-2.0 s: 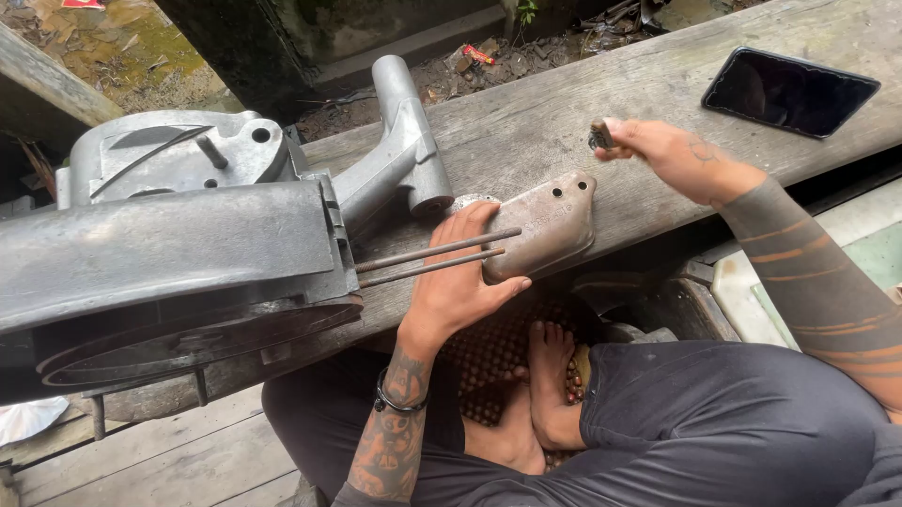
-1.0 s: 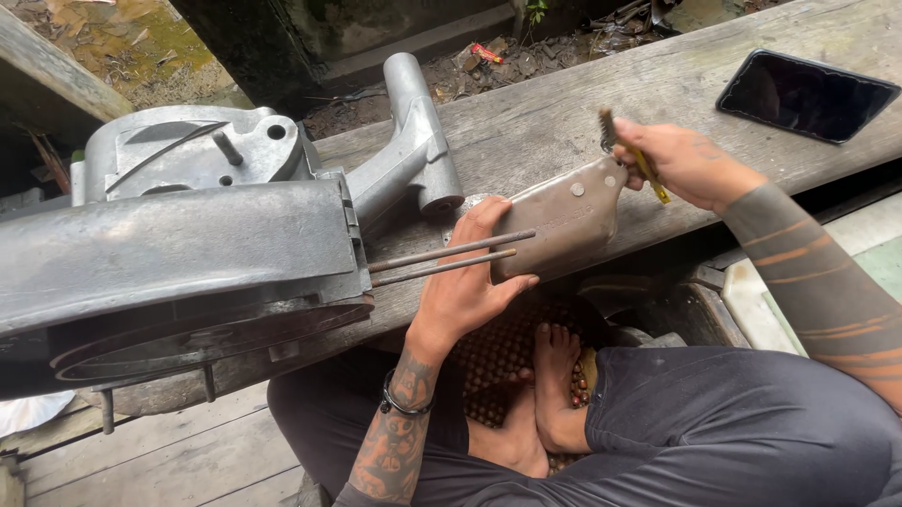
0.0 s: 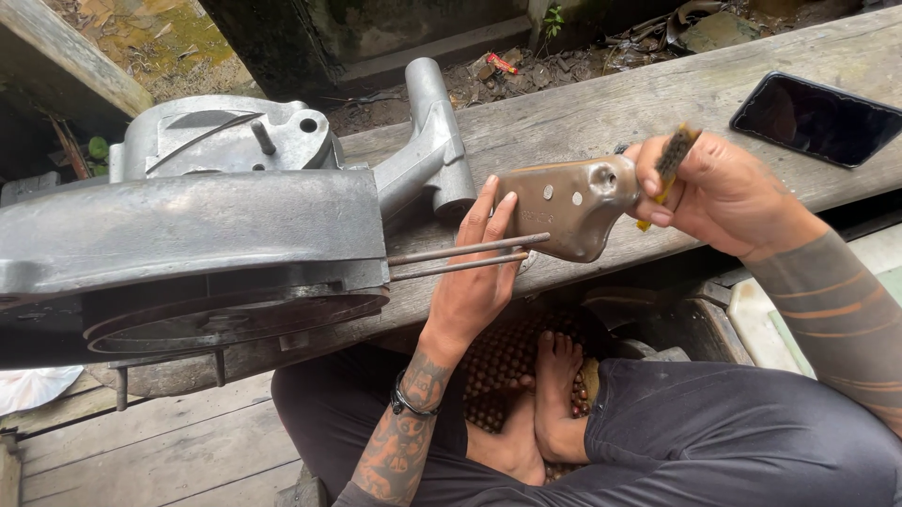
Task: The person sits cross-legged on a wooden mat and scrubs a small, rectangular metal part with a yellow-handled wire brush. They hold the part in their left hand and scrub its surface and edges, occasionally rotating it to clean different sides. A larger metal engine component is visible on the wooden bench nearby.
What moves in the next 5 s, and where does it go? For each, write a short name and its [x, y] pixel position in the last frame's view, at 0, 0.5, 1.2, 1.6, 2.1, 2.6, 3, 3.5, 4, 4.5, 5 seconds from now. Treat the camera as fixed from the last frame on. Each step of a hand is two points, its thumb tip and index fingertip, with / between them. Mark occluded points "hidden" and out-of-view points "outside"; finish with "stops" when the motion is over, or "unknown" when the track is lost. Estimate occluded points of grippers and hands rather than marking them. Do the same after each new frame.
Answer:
small rectangular brownish metal cover: [564, 207] [561, 180] [538, 197] [545, 188] [550, 194] [529, 184] [543, 185] [571, 206] [575, 202] [571, 207] [581, 211]
yellow-handled wire brush: [664, 176] [657, 182] [616, 259] [630, 275] [646, 261] [622, 270] [638, 267] [661, 156] [675, 140] [645, 165] [690, 155]
left hand: [524, 251]/[516, 196] [541, 262]/[510, 191] [555, 270]/[514, 192] [524, 248]/[518, 198] [526, 253]/[526, 201] [563, 254]/[536, 190] [542, 249]/[514, 185] [544, 266]/[548, 210] [545, 266]/[551, 207] [547, 269]/[553, 211] [545, 273]/[557, 215]
right hand: [675, 150]/[661, 190] [659, 171]/[614, 137] [599, 305]/[553, 234] [611, 316]/[553, 253] [629, 279]/[581, 252] [605, 287]/[546, 235] [624, 283]/[557, 232] [616, 163]/[630, 159] [622, 159]/[644, 156] [603, 191]/[619, 188] [637, 168]/[657, 170]

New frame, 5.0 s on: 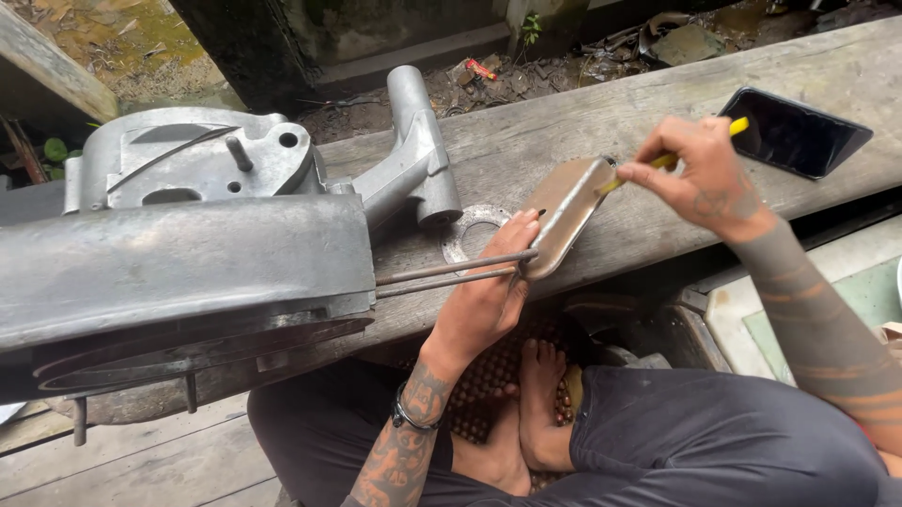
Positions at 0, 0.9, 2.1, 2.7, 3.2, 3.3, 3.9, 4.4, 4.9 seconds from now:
small rectangular brownish metal cover: [564, 217] [555, 227] stops
yellow-handled wire brush: [669, 159] [658, 171] [651, 160] [679, 157] [637, 194] [670, 167] [665, 158] [642, 161] [609, 203]
left hand: [529, 280]/[540, 222] [506, 288]/[537, 249] [540, 292]/[532, 254] [536, 294]/[531, 247] [535, 301]/[532, 235] [536, 296]/[532, 231] [560, 281]/[514, 217] [565, 288]/[517, 223] [562, 282]/[516, 224]
right hand: [618, 172]/[638, 174] [606, 191]/[623, 186] [586, 177]/[612, 172] [615, 174]/[637, 176] [595, 212]/[610, 212] [610, 183]/[629, 184] [595, 173]/[616, 166] [576, 180]/[596, 170] [552, 239]/[573, 225]

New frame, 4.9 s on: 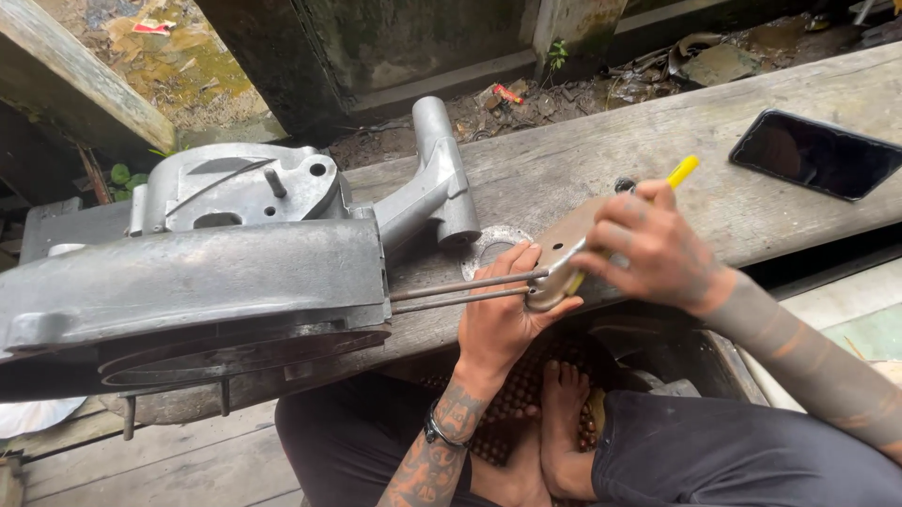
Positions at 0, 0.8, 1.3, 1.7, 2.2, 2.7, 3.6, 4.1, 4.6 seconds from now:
yellow-handled wire brush: [630, 225] [675, 203] [712, 168] [666, 207] [726, 155] [697, 174] [714, 154] [652, 202] [627, 217]
left hand: [582, 302]/[537, 244] [580, 298]/[540, 246] [582, 296]/[539, 247] [585, 295]/[540, 245] [578, 290]/[535, 239] [585, 290]/[539, 242] [584, 298]/[545, 250] [570, 307]/[554, 260] [568, 316]/[552, 259]
right hand: [573, 260]/[593, 246] [606, 231]/[616, 220] [638, 181]/[662, 184] [595, 228]/[617, 230] [651, 156]/[671, 158] [623, 186]/[647, 183] [636, 169]/[656, 147] [597, 212]/[606, 193] [566, 231]/[601, 237]

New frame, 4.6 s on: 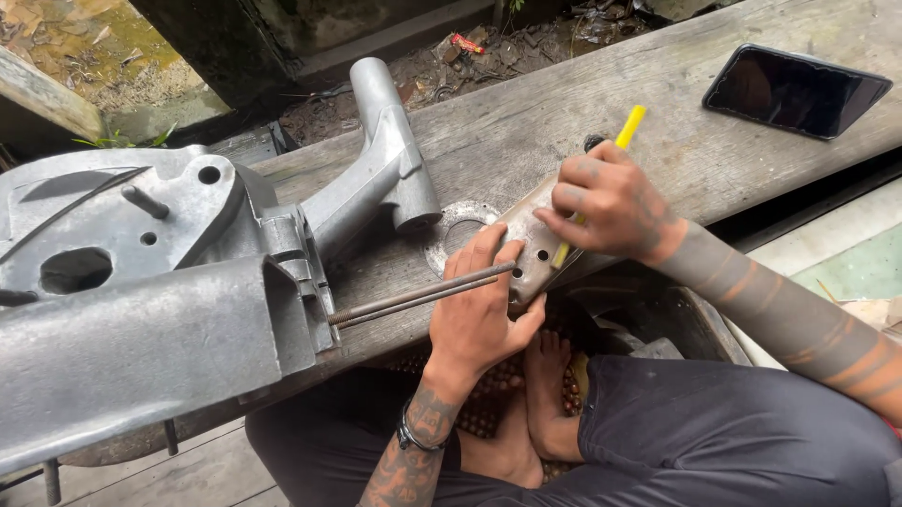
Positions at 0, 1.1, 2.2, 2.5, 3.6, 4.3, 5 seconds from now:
yellow-handled wire brush: [598, 189] [578, 147] [573, 154] [576, 150] [631, 239] [635, 249] [653, 222]
left hand: [541, 300]/[520, 242] [551, 290]/[503, 235] [550, 292]/[505, 236] [552, 292]/[505, 236] [540, 277]/[487, 228] stops
right hand: [535, 209]/[571, 212] [521, 161]/[556, 167] [520, 165]/[565, 170] [540, 130]/[578, 167] [602, 236]/[604, 230] [608, 246]/[609, 238] [627, 209]/[640, 205]

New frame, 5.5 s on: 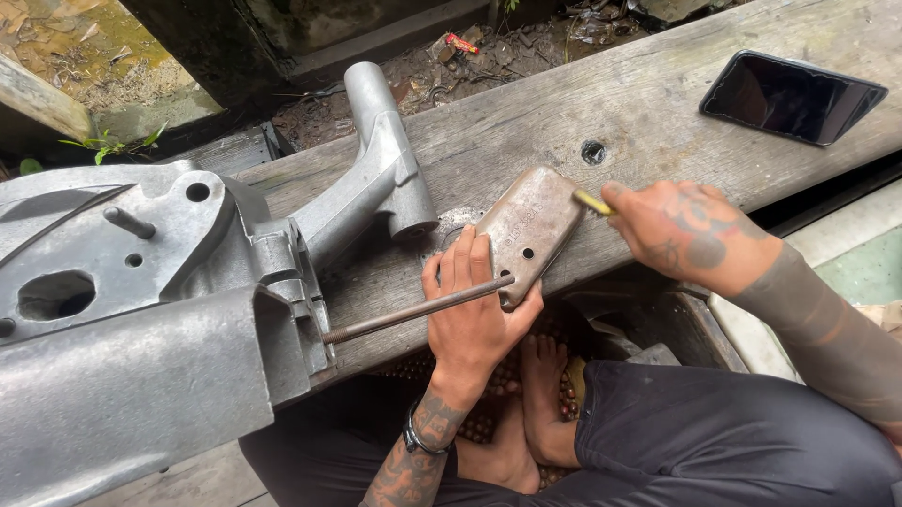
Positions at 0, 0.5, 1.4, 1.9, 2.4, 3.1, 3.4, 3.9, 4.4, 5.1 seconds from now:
yellow-handled wire brush: [648, 227] [645, 230] [630, 252] [634, 242] [634, 235] [610, 254] [612, 249] [621, 261] [624, 261] [586, 232]
right hand: [619, 217]/[630, 210] [615, 218]/[626, 211] [599, 243]/[606, 235] [602, 232]/[610, 224] [600, 220]/[613, 215] [588, 251]/[581, 235] [589, 244]/[585, 230] [588, 252]/[599, 242] [595, 251]/[603, 242] [565, 224]/[563, 220]

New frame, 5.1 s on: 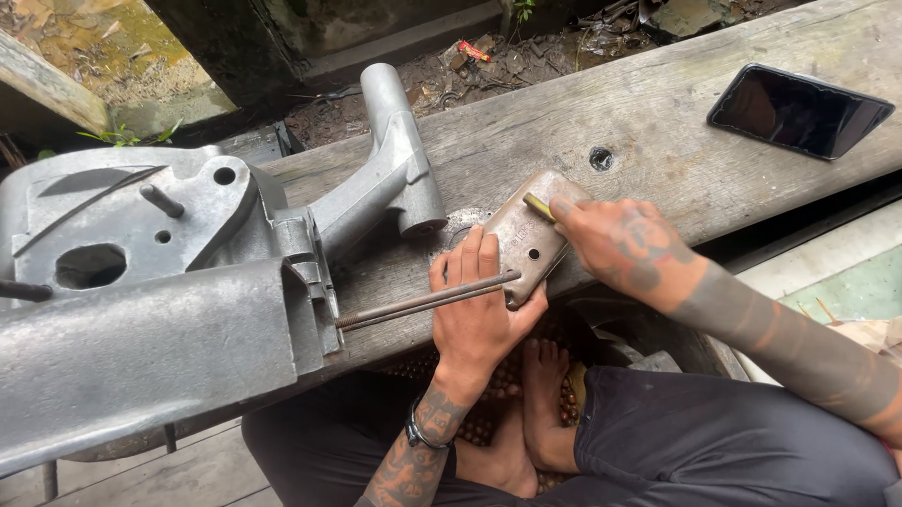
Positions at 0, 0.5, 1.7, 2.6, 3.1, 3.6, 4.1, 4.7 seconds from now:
yellow-handled wire brush: [592, 235] [605, 236] [607, 215] [579, 244] [582, 240] [596, 234] [600, 231] [617, 219]
right hand: [572, 227]/[569, 223] [581, 237]/[575, 230] [553, 257]/[566, 250] [538, 286]/[548, 276] [538, 277]/[551, 272] [547, 260]/[555, 260] [550, 252]/[559, 254] [564, 233]/[568, 227]

